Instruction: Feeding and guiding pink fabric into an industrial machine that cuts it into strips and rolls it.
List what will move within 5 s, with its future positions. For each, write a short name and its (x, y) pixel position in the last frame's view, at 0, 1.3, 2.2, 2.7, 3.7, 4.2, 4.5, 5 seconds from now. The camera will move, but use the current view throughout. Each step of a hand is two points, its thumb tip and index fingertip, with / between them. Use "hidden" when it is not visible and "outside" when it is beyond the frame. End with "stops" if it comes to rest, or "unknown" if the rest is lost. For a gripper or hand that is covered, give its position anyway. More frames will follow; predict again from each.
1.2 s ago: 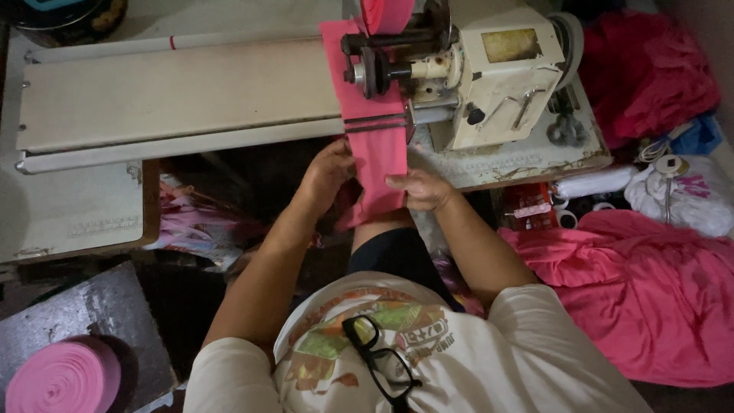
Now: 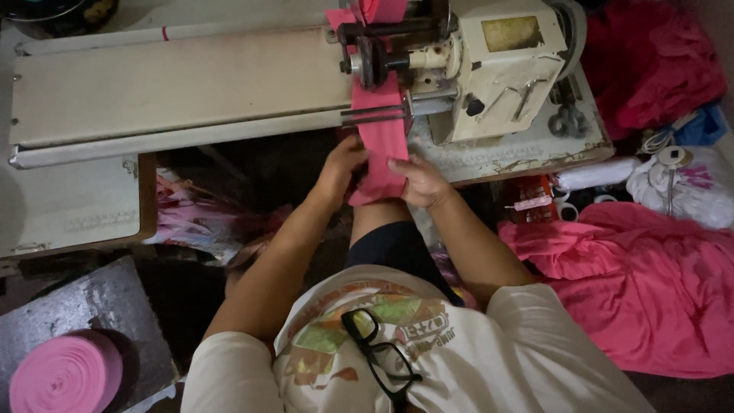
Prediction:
pink fabric band: (382, 149) (380, 155) (384, 155) (387, 155) (392, 159) stops
left hand: (368, 152)/(372, 143) (363, 158)/(366, 143) (367, 159)/(370, 146) (374, 165)/(372, 146) (383, 166)/(396, 147) (389, 158)/(399, 140) stops
right hand: (388, 160)/(374, 152) (386, 191)/(369, 177) (387, 193)/(371, 183) (388, 193)/(375, 184) (386, 198)/(374, 195) (389, 189)/(376, 198) stops

